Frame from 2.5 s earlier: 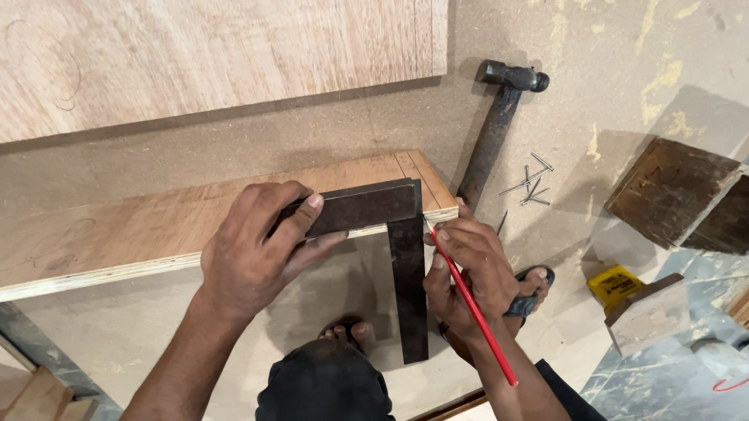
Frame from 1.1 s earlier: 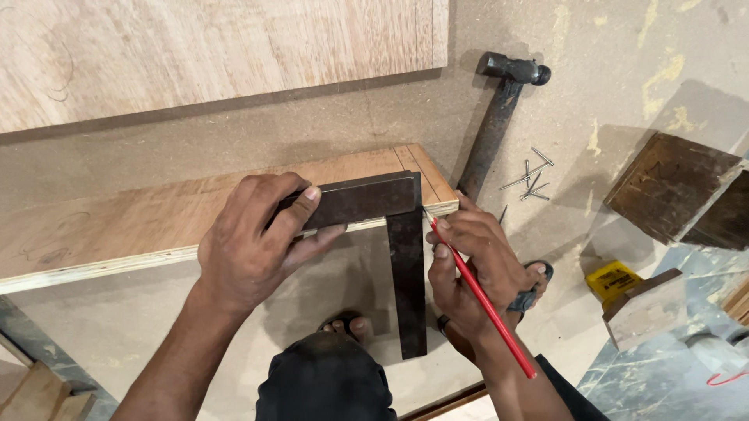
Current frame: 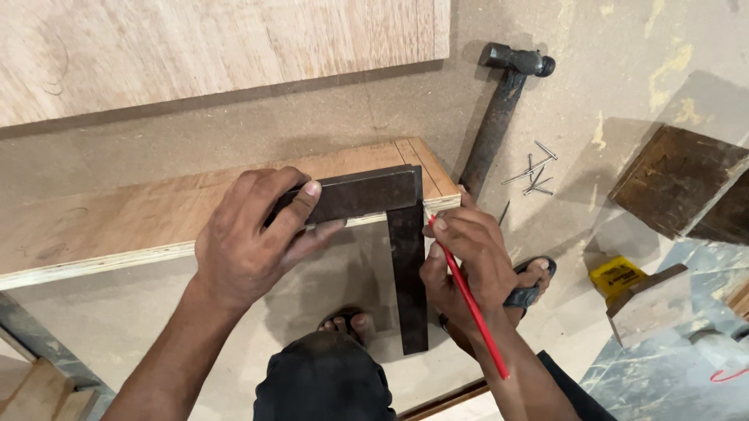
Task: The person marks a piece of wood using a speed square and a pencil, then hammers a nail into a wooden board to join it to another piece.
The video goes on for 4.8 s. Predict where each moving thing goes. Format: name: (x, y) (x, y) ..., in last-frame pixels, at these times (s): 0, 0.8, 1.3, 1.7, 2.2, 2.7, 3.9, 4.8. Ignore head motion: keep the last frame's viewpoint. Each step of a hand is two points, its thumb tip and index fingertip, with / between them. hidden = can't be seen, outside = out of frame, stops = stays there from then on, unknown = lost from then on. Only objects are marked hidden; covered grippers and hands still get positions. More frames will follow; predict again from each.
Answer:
dark metal try square: (404, 215) (405, 209) (413, 207) (414, 211) (413, 210) (411, 206) (582, 99) (511, 259)
red pencil: (468, 295) (497, 296) (488, 287) (488, 280) (484, 277) (498, 270) (550, 350) (514, 384)
long narrow plywood board: (199, 216) (207, 215) (201, 203) (208, 177) (212, 172) (214, 174) (216, 272) outside
left hand: (337, 231)/(314, 187) (337, 221)/(321, 181) (322, 218)/(332, 176) (319, 214)/(330, 173) (318, 214)/(332, 172) (320, 213)/(328, 172) (324, 234)/(331, 156) (293, 352)/(312, 306)
right hand: (436, 232)/(438, 223) (468, 238)/(470, 227) (456, 232)/(466, 231) (454, 222)/(464, 224) (448, 219)/(463, 221) (458, 213)/(467, 215) (545, 276)/(546, 264) (506, 349)/(528, 348)

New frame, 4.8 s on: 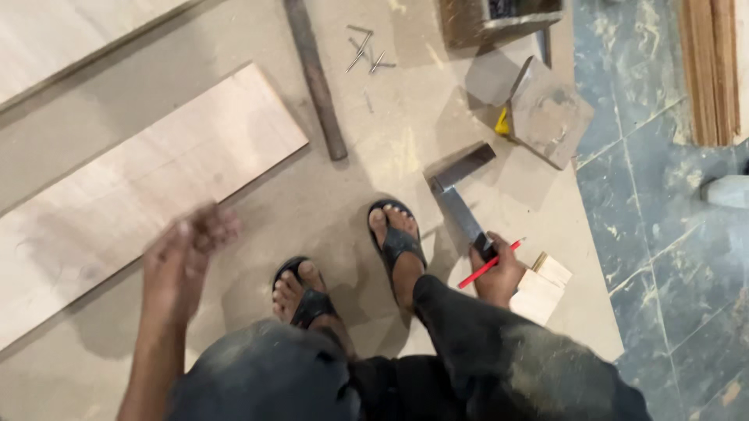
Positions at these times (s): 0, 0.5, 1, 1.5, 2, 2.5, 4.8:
red pencil: (490, 264) (490, 226) (416, 151) (380, 174) (380, 174) (380, 174) (575, 384)
long narrow plywood board: (99, 216) (99, 216) (99, 216) (99, 216) outside outside (164, 179)
long wide plywood board: (58, 29) (58, 29) (58, 29) (58, 29) outside outside hidden
short plywood panel with scribble: (535, 297) (535, 297) hidden hidden hidden hidden (576, 396)
left hand: (192, 227)/(216, 212) (315, 284)/(362, 277) (283, 271)/(326, 259) (103, 287)/(61, 317) (111, 243)/(49, 292) (94, 214)/(18, 258) (351, 190)/(337, 161)
right hand: (473, 248)/(491, 236) (478, 206)/(490, 188) (419, 142)/(419, 110) (294, 95)/(273, 48) (44, 27)/outside (86, 66)/outside (542, 345)/(606, 343)

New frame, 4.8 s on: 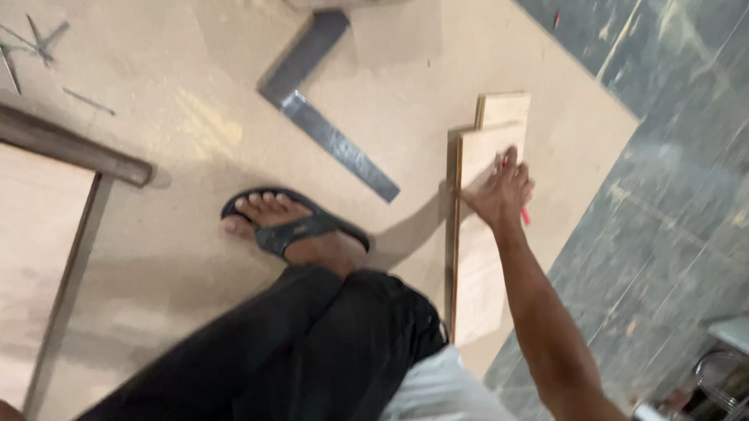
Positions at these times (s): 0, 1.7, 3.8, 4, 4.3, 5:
red pencil: (517, 199) hidden hidden outside outside outside
short plywood panel with scribble: (485, 234) outside outside outside outside outside
left hand: (58, 214)/outside outside outside outside outside outside

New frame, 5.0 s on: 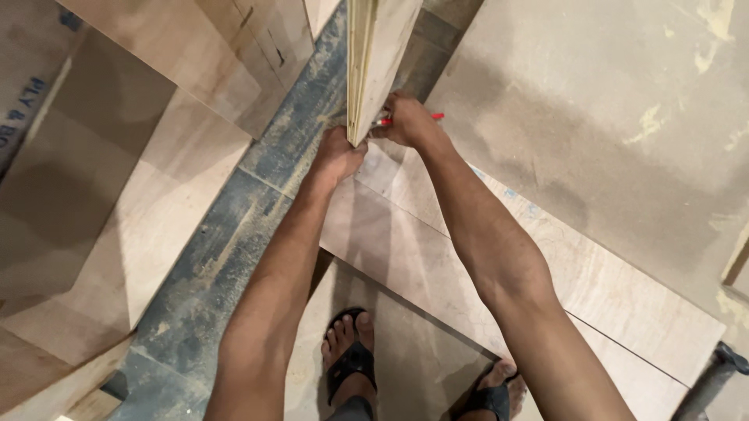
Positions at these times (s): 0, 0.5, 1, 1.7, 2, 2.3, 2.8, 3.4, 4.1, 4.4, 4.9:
red pencil: (410, 119) (409, 114) (405, 117) (424, 134) (391, 164) (379, 175) (387, 164) (396, 150) (353, 146) (344, 166) (347, 168)
short plywood panel with scribble: (380, 53) (408, 21) (384, 19) (373, 56) (376, 83) (366, 90) (364, 102) (365, 107) (284, 128) (268, 144) (270, 155)
left hand: (361, 140)/(361, 135) (365, 130)/(367, 125) (363, 135)/(365, 129) (369, 137)/(367, 128) (372, 140)/(368, 128) (370, 134)/(366, 118) (366, 132)/(361, 119) (365, 132)/(363, 121) (325, 208)/(317, 196) (314, 220)/(306, 194) (314, 221)/(309, 193)
right hand: (371, 136)/(374, 105) (375, 127)/(373, 100) (374, 132)/(376, 105) (411, 132)/(410, 105) (400, 179)/(398, 158) (395, 192)/(385, 164) (375, 174)/(370, 160) (407, 171)/(408, 156) (305, 220)/(354, 120) (292, 244)/(350, 142) (295, 243)/(349, 143)

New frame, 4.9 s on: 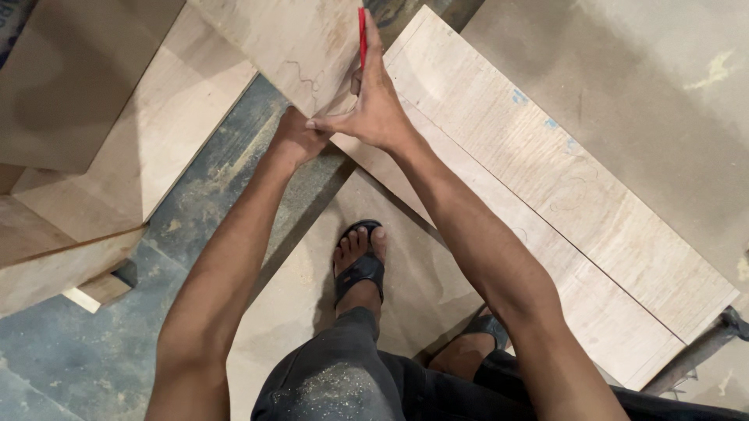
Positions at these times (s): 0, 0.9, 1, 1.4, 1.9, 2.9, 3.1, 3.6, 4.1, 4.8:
red pencil: (363, 42) (381, 68) (385, 73) (381, 75) (354, 71) (358, 78) (360, 79) (363, 85) (365, 88) (383, 86)
short plywood panel with scribble: (287, 35) (246, 38) (236, 37) (214, 34) (193, 35) (223, 40) stops
left hand: (330, 127)/(327, 98) (323, 123)/(311, 92) (322, 123)/(309, 92) (317, 125)/(305, 97) (315, 125)/(303, 96) (321, 124)/(311, 98) (322, 123)/(313, 98) (326, 127)/(313, 98) (326, 127)/(315, 101) (325, 128)/(317, 103)
right hand: (306, 127)/(367, 9) (400, 85)/(386, 63) (404, 86)/(390, 71) (397, 91)/(389, 81) (360, 94)/(352, 75) (359, 95)/(351, 94) (361, 97)/(351, 93) (363, 100)/(352, 96) (362, 101)/(352, 97) (401, 98)/(384, 81)

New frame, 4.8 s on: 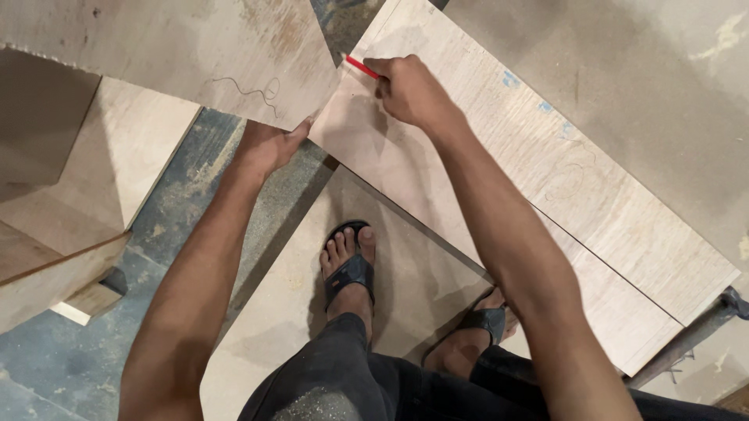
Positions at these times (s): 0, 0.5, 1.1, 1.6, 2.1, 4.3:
red pencil: (365, 69) (354, 83) (418, 18) hidden hidden outside
short plywood panel with scribble: (187, 41) (178, 51) (195, 41) outside outside outside
ball-peen hammer: (685, 341) (685, 341) (685, 341) (685, 341) (685, 341) (681, 394)
left hand: (308, 122)/(298, 95) (309, 126)/(302, 102) (316, 134)/(301, 106) (626, 251)/(584, 234) outside (649, 337)/(719, 307)
right hand: (387, 81)/(366, 63) (385, 96)/(357, 80) (422, 42)/(424, 17) outside outside (646, 394)/(672, 400)

